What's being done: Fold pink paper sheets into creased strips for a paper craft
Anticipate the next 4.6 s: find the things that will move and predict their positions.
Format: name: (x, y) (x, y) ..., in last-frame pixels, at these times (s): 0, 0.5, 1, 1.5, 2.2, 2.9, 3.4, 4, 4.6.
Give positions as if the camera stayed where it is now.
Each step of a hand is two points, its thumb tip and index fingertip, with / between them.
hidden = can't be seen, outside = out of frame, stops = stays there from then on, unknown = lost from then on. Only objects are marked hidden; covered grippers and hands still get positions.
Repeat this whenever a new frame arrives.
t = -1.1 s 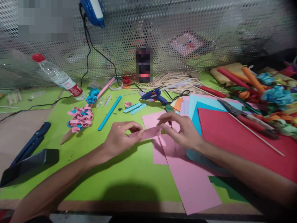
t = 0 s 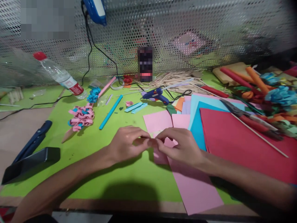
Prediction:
small pink paper piece: (151, 142) (149, 135) (153, 135) (148, 128) (153, 132) (154, 139) (151, 135) (149, 133) (150, 138)
left hand: (150, 140)/(151, 140) (141, 126)/(143, 123) (149, 133)/(150, 126) (144, 125)/(144, 120) (151, 138)/(152, 132) (151, 143)/(151, 143) (148, 135)/(149, 133) (136, 119)/(136, 118) (139, 125)/(139, 124)
right hand: (157, 140)/(157, 142) (163, 134)/(162, 136) (155, 134)/(162, 141) (157, 134)/(163, 130) (157, 135)/(155, 131) (163, 134)/(162, 136) (159, 135)/(156, 136) (164, 131)/(163, 133) (162, 135)/(162, 139)

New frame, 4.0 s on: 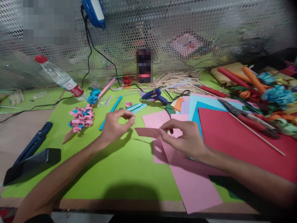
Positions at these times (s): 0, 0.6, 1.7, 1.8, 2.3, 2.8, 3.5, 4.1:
small pink paper piece: (148, 133) (149, 138) (149, 131) (149, 126) (149, 148) (141, 152) stops
left hand: (135, 119)/(136, 118) (138, 125)/(138, 125) (148, 134)/(148, 124) (145, 129)/(144, 119) (149, 143)/(149, 140) (139, 153)/(142, 144) (140, 152)/(141, 140) (136, 151)/(141, 142)
right hand: (163, 131)/(162, 133) (161, 134)/(161, 138) (160, 128)/(152, 121) (159, 126)/(155, 114) (157, 136)/(153, 140) (147, 151)/(142, 144) (151, 153)/(142, 142) (148, 151)/(143, 141)

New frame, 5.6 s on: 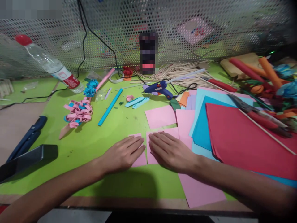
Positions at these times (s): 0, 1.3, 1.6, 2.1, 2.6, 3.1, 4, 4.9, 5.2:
small pink paper piece: (140, 154) (138, 151) (139, 152) (140, 150) (139, 147) (139, 147) (134, 139) (136, 138) (142, 141)
small pink paper piece: (152, 151) (154, 147) (154, 147) (154, 147) (154, 147) (154, 147) (150, 147) (150, 147) (158, 149)
long pink paper sheet: (196, 177) (196, 177) (196, 177) (196, 177) (196, 177) (196, 177) (196, 177) (203, 170) (203, 169)
left hand: (139, 152)/(146, 148) (132, 139)/(134, 137) (135, 153)/(142, 146) (139, 160)/(144, 153) (139, 156)/(142, 153) (135, 148)/(135, 148) (141, 161)/(146, 152) (141, 164)/(146, 151) (143, 170)/(153, 153)
right hand: (154, 151)/(149, 144) (172, 127)/(167, 129) (172, 126)/(168, 129) (172, 127)/(168, 129) (172, 127)/(168, 129) (173, 127)/(168, 129) (172, 126)/(168, 129) (184, 128)/(184, 133) (185, 125)/(187, 129)

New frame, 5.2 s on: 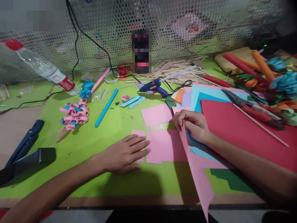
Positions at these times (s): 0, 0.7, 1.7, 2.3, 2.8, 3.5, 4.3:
small pink paper piece: (138, 140) (145, 144) (146, 146) (145, 146) (144, 146) (143, 147) (147, 147)
small pink paper piece: (155, 147) (154, 133) stops
long pink paper sheet: (195, 165) (186, 163) (180, 172) stops
left hand: (140, 168)/(150, 151) (145, 158)/(149, 145) (141, 152)/(145, 146) (142, 153)/(142, 145) (142, 153)/(142, 145) (145, 161)/(145, 145) (145, 161)/(142, 146)
right hand: (179, 122)/(182, 126) (177, 125)/(167, 123) (155, 151)/(152, 148) (156, 154)/(151, 151) (159, 156)/(150, 152) (157, 161)/(145, 154) (158, 157)/(156, 154)

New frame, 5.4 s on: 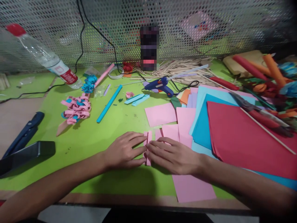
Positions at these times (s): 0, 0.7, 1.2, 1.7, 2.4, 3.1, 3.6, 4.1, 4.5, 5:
right hand: (157, 158)/(148, 153) (157, 162)/(151, 155) (156, 163)/(149, 154) (157, 165)/(148, 152) (157, 166)/(148, 153) (159, 174)/(150, 159) (159, 174)/(149, 159) (158, 173)/(150, 160) (156, 158)/(150, 146) (156, 165)/(151, 152)

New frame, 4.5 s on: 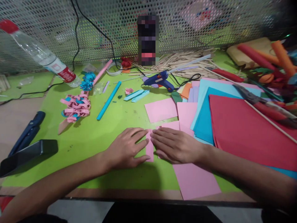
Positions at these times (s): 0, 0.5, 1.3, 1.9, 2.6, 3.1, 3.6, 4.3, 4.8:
small pink paper piece: (149, 147) (149, 147) (145, 145) (149, 141) (156, 128) (150, 120) (156, 130) (153, 123) (151, 126)
left hand: (150, 158)/(149, 142) (150, 159)/(148, 142) (150, 164)/(148, 142) (146, 147)/(145, 144) (153, 131)/(153, 129) (136, 110)/(137, 112) (154, 133)/(154, 134) (151, 126)/(149, 128) (152, 131)/(150, 125)
right hand: (157, 154)/(151, 141) (157, 160)/(152, 148) (159, 155)/(153, 150) (158, 145)/(154, 141) (162, 130)/(161, 130) (166, 123)/(165, 125) (161, 128)/(158, 128) (163, 121)/(166, 123) (160, 122)/(159, 124)

